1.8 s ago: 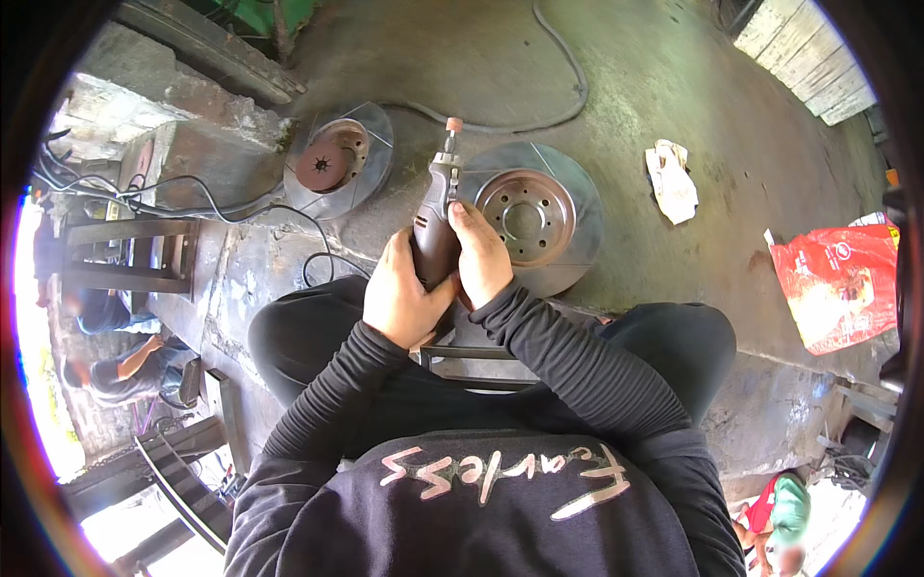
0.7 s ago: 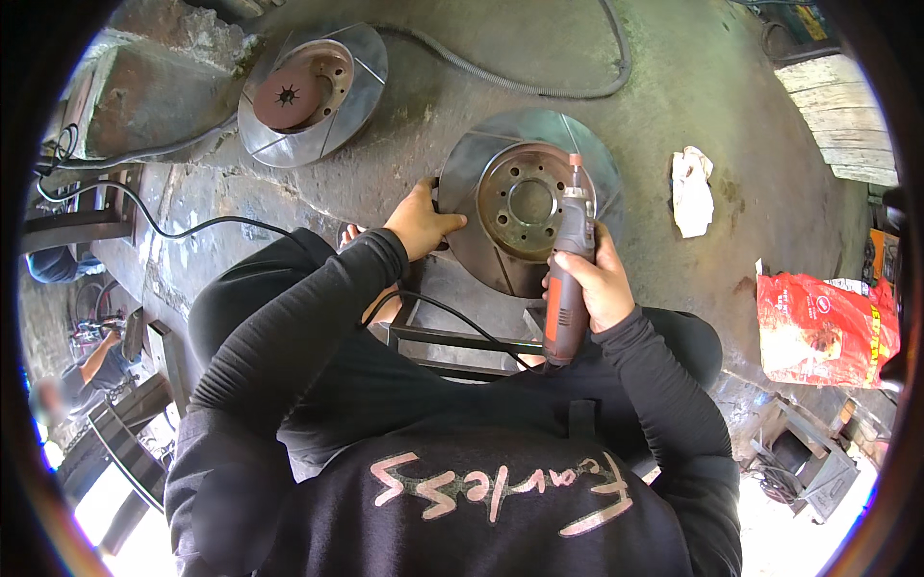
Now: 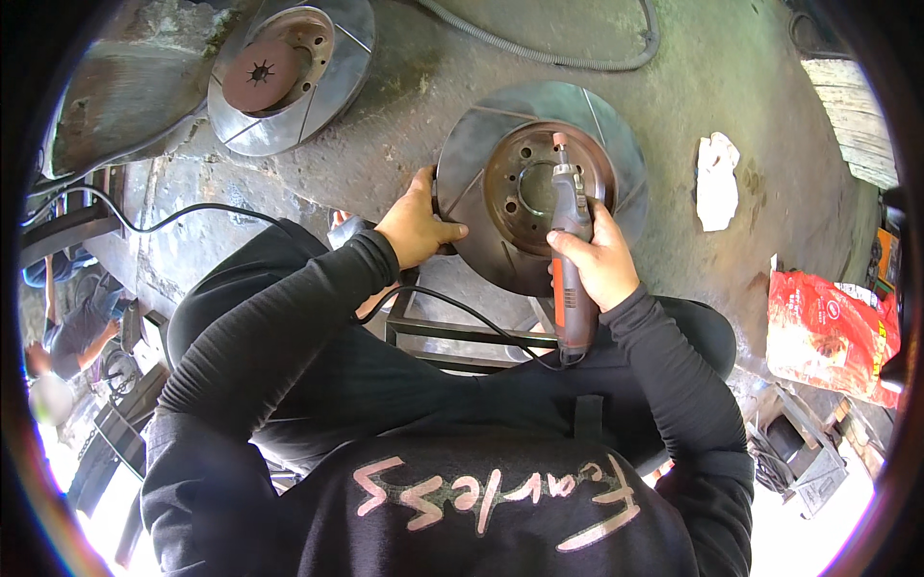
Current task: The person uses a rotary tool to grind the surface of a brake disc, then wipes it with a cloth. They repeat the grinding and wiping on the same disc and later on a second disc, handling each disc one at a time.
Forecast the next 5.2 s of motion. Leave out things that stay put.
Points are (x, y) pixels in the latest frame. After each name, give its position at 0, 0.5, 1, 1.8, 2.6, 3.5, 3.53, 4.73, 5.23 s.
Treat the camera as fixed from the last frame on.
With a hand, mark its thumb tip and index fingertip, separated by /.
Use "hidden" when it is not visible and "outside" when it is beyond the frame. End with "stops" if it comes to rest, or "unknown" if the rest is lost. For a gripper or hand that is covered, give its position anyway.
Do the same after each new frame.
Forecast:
grey and orange corded rotary tool: (572, 260) (551, 244) (543, 248) (601, 240) (668, 316) (670, 279) (669, 279) (659, 286) (663, 280)
left hand: (463, 229)/(437, 174) (460, 227)/(432, 169) (460, 230)/(429, 171) (461, 222)/(438, 187) (481, 429)/(491, 388) (468, 453)/(499, 423) (469, 453)/(500, 423) stops
right hand: (548, 236)/(558, 204) (530, 223)/(544, 196) (522, 226)/(536, 199) (623, 202)/(592, 181) (659, 305)/(678, 260) (672, 307)/(661, 240) (672, 307)/(660, 241) stops

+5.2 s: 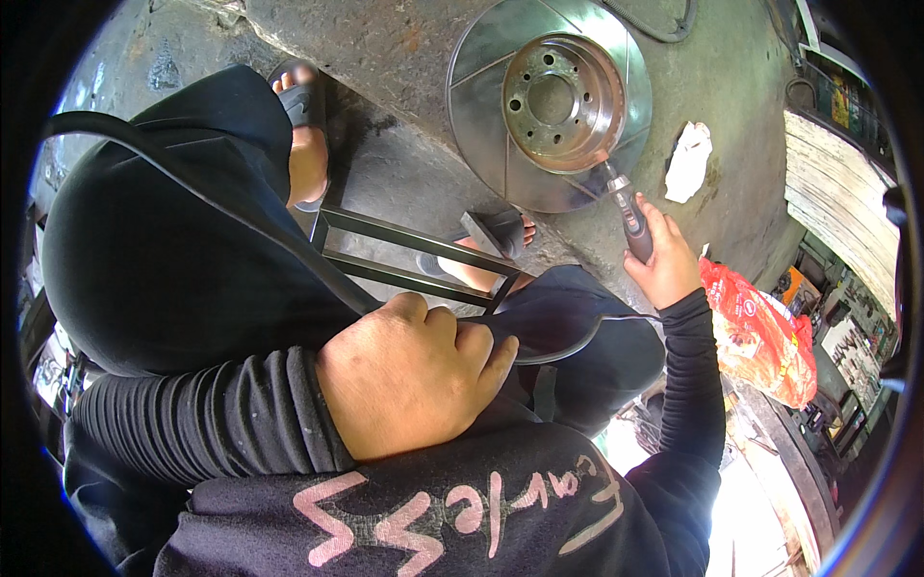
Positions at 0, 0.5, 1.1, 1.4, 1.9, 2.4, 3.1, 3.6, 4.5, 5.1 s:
grey and orange corded rotary tool: (635, 228) (626, 233) (627, 233) (622, 233) (616, 235) (609, 239) (599, 239) (588, 243) (570, 247) (558, 243)
left hand: (454, 383)/(492, 345) (456, 383)/(492, 346) (455, 383)/(490, 344) (454, 382)/(490, 345) (451, 383)/(487, 346) (453, 382)/(489, 344) (455, 379)/(492, 338) (452, 379)/(482, 348) (442, 392)/(435, 385) (440, 395)/(435, 387)
right hand: (631, 257)/(637, 195) (628, 259)/(633, 197) (624, 262)/(631, 199) (617, 264)/(626, 201) (611, 266)/(620, 202) (609, 265)/(619, 205) (595, 270)/(608, 207) (583, 271)/(601, 211) (562, 273)/(588, 218) (551, 274)/(577, 216)

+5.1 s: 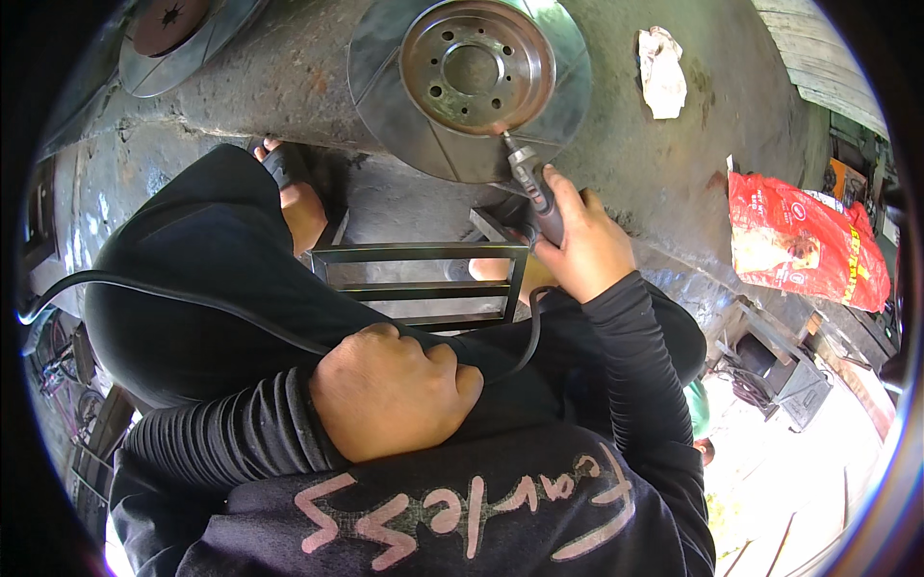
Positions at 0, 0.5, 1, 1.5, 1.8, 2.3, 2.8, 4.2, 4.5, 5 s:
grey and orange corded rotary tool: (543, 206) (551, 207) (614, 150) (621, 151) (620, 149) (619, 153) (623, 150) (618, 152) (625, 144) (624, 146)
left hand: (436, 392)/(426, 385) (438, 393)/(427, 386) (452, 376)/(472, 342) (459, 360)/(493, 312) (459, 360)/(492, 312) unknown
right hand: (549, 240)/(551, 172) (548, 239)/(552, 172) (612, 181)/(608, 119) (625, 178)/(612, 117) (623, 180)/(610, 118) (625, 182)/(610, 121) (627, 179)/(611, 118) (628, 180)/(608, 120) (631, 172)/(612, 110) (632, 175)/(612, 111)

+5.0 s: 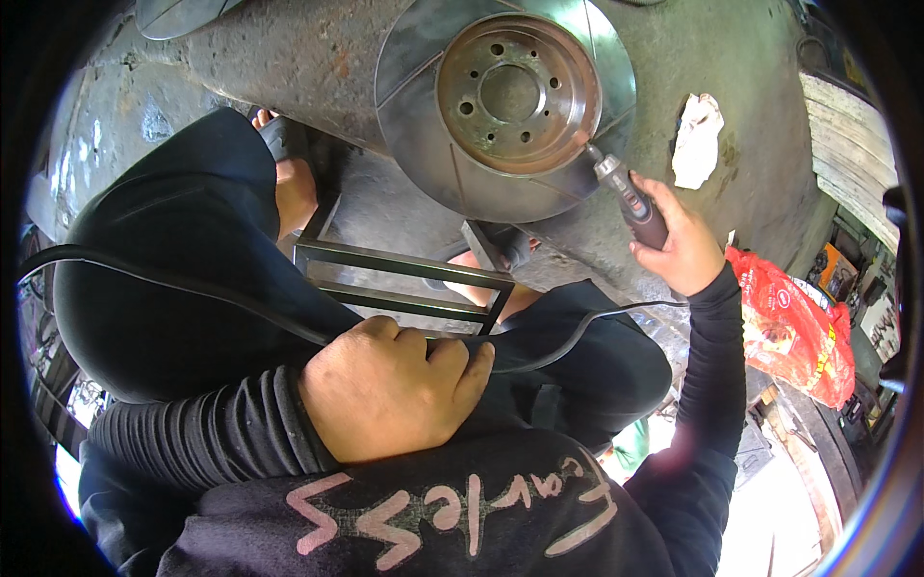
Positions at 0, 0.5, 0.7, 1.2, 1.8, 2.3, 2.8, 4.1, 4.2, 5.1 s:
grey and orange corded rotary tool: (641, 211) (562, 221) (566, 217) (521, 216) (642, 213) (641, 217) (644, 222) (640, 94) (635, 105) (492, 257)
slotted steel brake disc: (508, 94) (508, 94) (508, 94) (508, 94) (508, 94) (508, 94) (508, 94) (501, 92) (492, 95) (488, 90)
left hand: (435, 387)/(477, 346) (420, 361)/(416, 325) (408, 346)/(391, 312) (393, 308)/(382, 248) (391, 265)/(389, 188) (397, 295)/(382, 217) (379, 312)/(371, 230) (428, 164)/(420, 153) (408, 156)/(400, 142) outside
right hand: (640, 240)/(640, 173) (537, 255)/(566, 179) (545, 246)/(573, 171) (502, 248)/(530, 173) (699, 180)/(635, 161) (693, 181)/(645, 169) (701, 189)/(646, 164) (627, 52)/(616, 56) (626, 64)/(615, 67) (480, 247)/(501, 213)

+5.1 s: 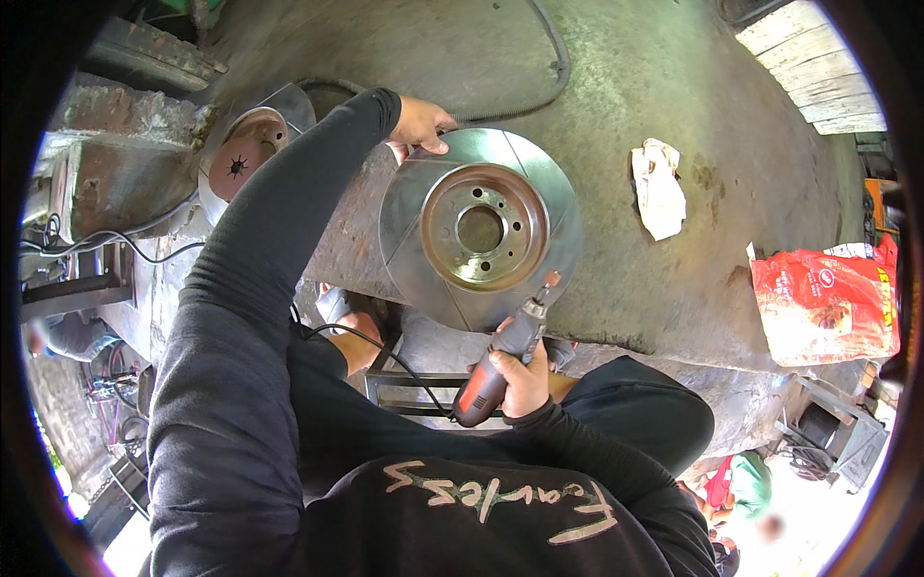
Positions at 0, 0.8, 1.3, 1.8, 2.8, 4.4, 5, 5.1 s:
grey and orange corded rotary tool: (502, 361) (466, 350) (243, 253) (173, 278) (172, 285) (187, 286) (193, 276) (192, 277)
white cloth rag: (658, 189) (658, 189) (653, 162) (523, 193) (451, 161) (522, 202) (426, 250) (438, 237)
left hand: (446, 153)/(458, 141) (466, 377)/(448, 281) (270, 271)/(257, 243) (179, 293)/(194, 260) (184, 313)/(193, 264) (202, 319)/(203, 257) (214, 318)/(212, 254) (212, 320)/(209, 259)
right hand: (489, 355)/(503, 326) (470, 317)/(474, 281) (635, 179)/(646, 146) (515, 203)/(521, 180) (458, 164)/(451, 153) (511, 187)/(520, 159) (427, 231)/(414, 217) (442, 229)/(431, 212)

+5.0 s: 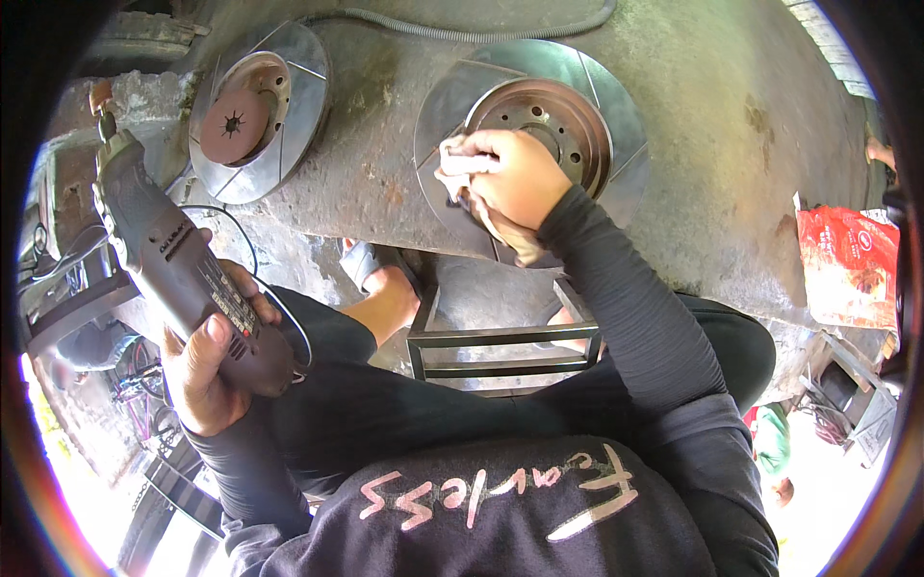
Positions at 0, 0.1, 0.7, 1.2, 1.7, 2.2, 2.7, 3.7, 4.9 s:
grey and orange corded rotary tool: (180, 267) (180, 268) (196, 253) (267, 216) (313, 191) (415, 287) (396, 375) (530, 317) (652, 220)
white cloth rag: (474, 190) (488, 174) (485, 205) (758, 150) (739, 165) stops
left hand: (214, 320)/(205, 230) (211, 323)/(203, 237) (223, 307)/(213, 220) (307, 270)/(287, 209) (372, 255)/(334, 203) (442, 339)/(411, 266) (426, 417)/(376, 341) (414, 78)/(386, 70) (438, 83)/(398, 111)
right hand: (474, 168)/(455, 153) (492, 164)/(475, 146) (479, 180)/(470, 191) (759, 127)/(761, 104) (727, 122)/(712, 106) (434, 253)/(414, 232) (431, 345)/(383, 326) (532, 294)/(550, 267) (677, 184)/(655, 158)

